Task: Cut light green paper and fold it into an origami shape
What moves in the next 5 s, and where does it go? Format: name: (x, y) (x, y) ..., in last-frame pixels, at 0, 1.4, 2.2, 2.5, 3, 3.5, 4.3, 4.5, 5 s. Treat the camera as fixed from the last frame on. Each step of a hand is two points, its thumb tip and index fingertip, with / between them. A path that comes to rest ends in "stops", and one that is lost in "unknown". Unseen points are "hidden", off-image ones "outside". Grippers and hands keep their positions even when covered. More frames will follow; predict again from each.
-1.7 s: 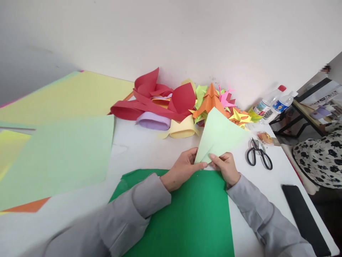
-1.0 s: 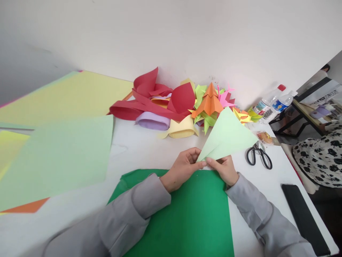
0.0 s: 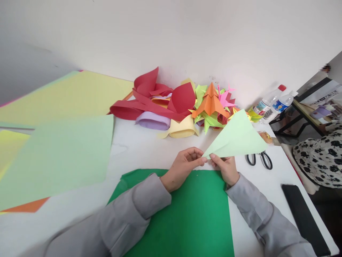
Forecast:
folded light green paper: (238, 139) (245, 143) (246, 145) (244, 145) (244, 145) (244, 147) (240, 142) (240, 142) (243, 144)
left hand: (208, 158)/(204, 157) (210, 160)/(205, 168) (208, 158)/(205, 164) (207, 157)/(205, 163) (209, 159)/(204, 168) (209, 158)/(201, 166) (208, 157)/(202, 162) (207, 157)/(203, 163) (209, 159)/(201, 166)

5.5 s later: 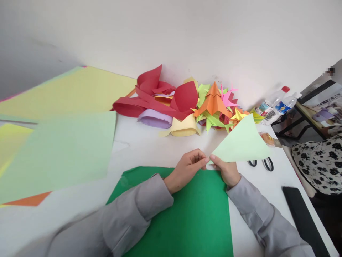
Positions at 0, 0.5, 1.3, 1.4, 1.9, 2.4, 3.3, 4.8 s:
folded light green paper: (244, 143) (240, 143) (248, 147) (247, 148) (246, 146) (234, 142) (240, 142) (246, 146)
left hand: (210, 158)/(205, 164) (211, 161)/(207, 167) (209, 157)/(206, 163) (208, 156)/(204, 162) (210, 159)/(204, 165) (211, 157)/(207, 156) (210, 159)/(203, 157) (211, 159)/(206, 156)

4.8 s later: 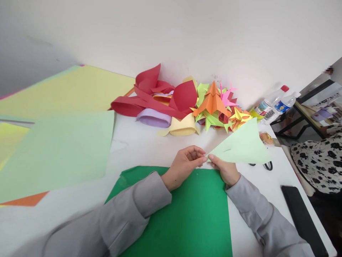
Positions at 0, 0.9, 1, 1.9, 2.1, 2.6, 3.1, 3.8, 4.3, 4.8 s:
folded light green paper: (245, 145) (243, 144) (244, 145) (245, 145) (244, 143) (242, 142) (235, 133) (225, 128) stops
left hand: (210, 158)/(205, 156) (209, 159)/(205, 156) (208, 158)/(205, 154) (208, 157)/(204, 153) (208, 158)/(205, 154) (210, 158)/(205, 155) (211, 161)/(208, 157) (210, 168)/(209, 165) (211, 169)/(208, 167) (212, 169)/(210, 165)
right hand: (210, 155)/(212, 164) (211, 154)/(216, 162) (212, 152)/(217, 161) (214, 151)/(219, 160) (214, 150)/(219, 160) (214, 150)/(220, 157) (212, 151)/(216, 164) (209, 153)/(214, 164) stops

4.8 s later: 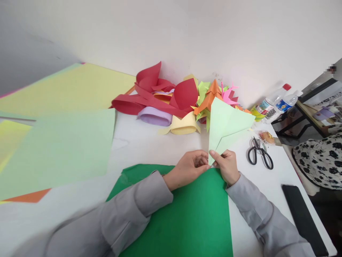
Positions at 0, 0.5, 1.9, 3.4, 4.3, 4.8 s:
folded light green paper: (226, 127) (230, 127) (237, 126) (235, 127) (224, 134) (220, 143)
left hand: (212, 167)/(210, 163) (211, 166)/(209, 162) (209, 163)/(210, 154) (209, 163)/(210, 154) (215, 170)/(206, 172) (215, 169)/(211, 174)
right hand: (210, 152)/(214, 163) (211, 152)/(215, 164) (213, 150)/(216, 163) (215, 147)/(218, 159) (214, 151)/(213, 148) (221, 145)/(222, 137)

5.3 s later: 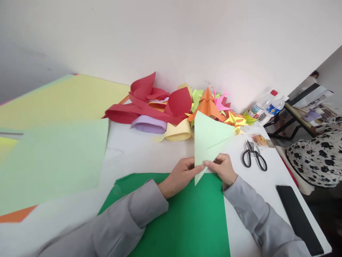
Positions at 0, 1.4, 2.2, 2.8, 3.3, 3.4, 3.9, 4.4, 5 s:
folded light green paper: (209, 141) (193, 131) (190, 131) (194, 131) (189, 134) (190, 134) (189, 130) (201, 129) (217, 148)
left hand: (207, 166)/(205, 171) (205, 162)/(200, 169) (174, 128)/(175, 133) (203, 161)/(201, 158) (198, 150)/(196, 141) (198, 150)/(196, 142) (198, 149)/(197, 148) (198, 152)/(196, 158) (197, 167)/(208, 160)
right hand: (206, 162)/(208, 164) (198, 169)/(200, 176) (197, 168)/(204, 175) (197, 169)/(201, 176) (195, 174)/(199, 179) (194, 175)/(199, 180) (197, 168)/(202, 177) (213, 156)/(211, 149) (212, 163)/(208, 158)

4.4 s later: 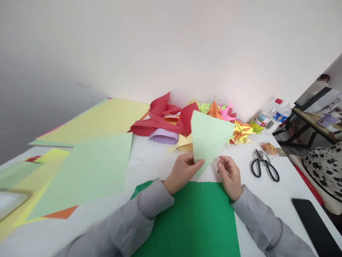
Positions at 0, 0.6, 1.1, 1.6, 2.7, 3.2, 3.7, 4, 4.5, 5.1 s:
folded light green paper: (208, 139) (224, 157) (220, 167) (213, 176) (211, 169) (211, 169) (212, 168) (211, 169) stops
left hand: (206, 160)/(204, 166) (206, 175)/(216, 168) (204, 190)/(216, 191) (208, 189)/(210, 188) (206, 176)/(205, 181) (206, 175)/(204, 174) (203, 176)/(201, 180) (203, 176)/(202, 179) (203, 177)/(203, 178) (203, 179)/(203, 177)
right hand: (220, 164)/(219, 158) (220, 171)/(216, 166) (226, 179)/(221, 176) (219, 185)/(212, 183) (217, 176)/(219, 180) (218, 174)/(218, 169) (221, 172)/(219, 169) (220, 172)/(217, 170) (219, 172)/(216, 172) (218, 173)/(216, 175)

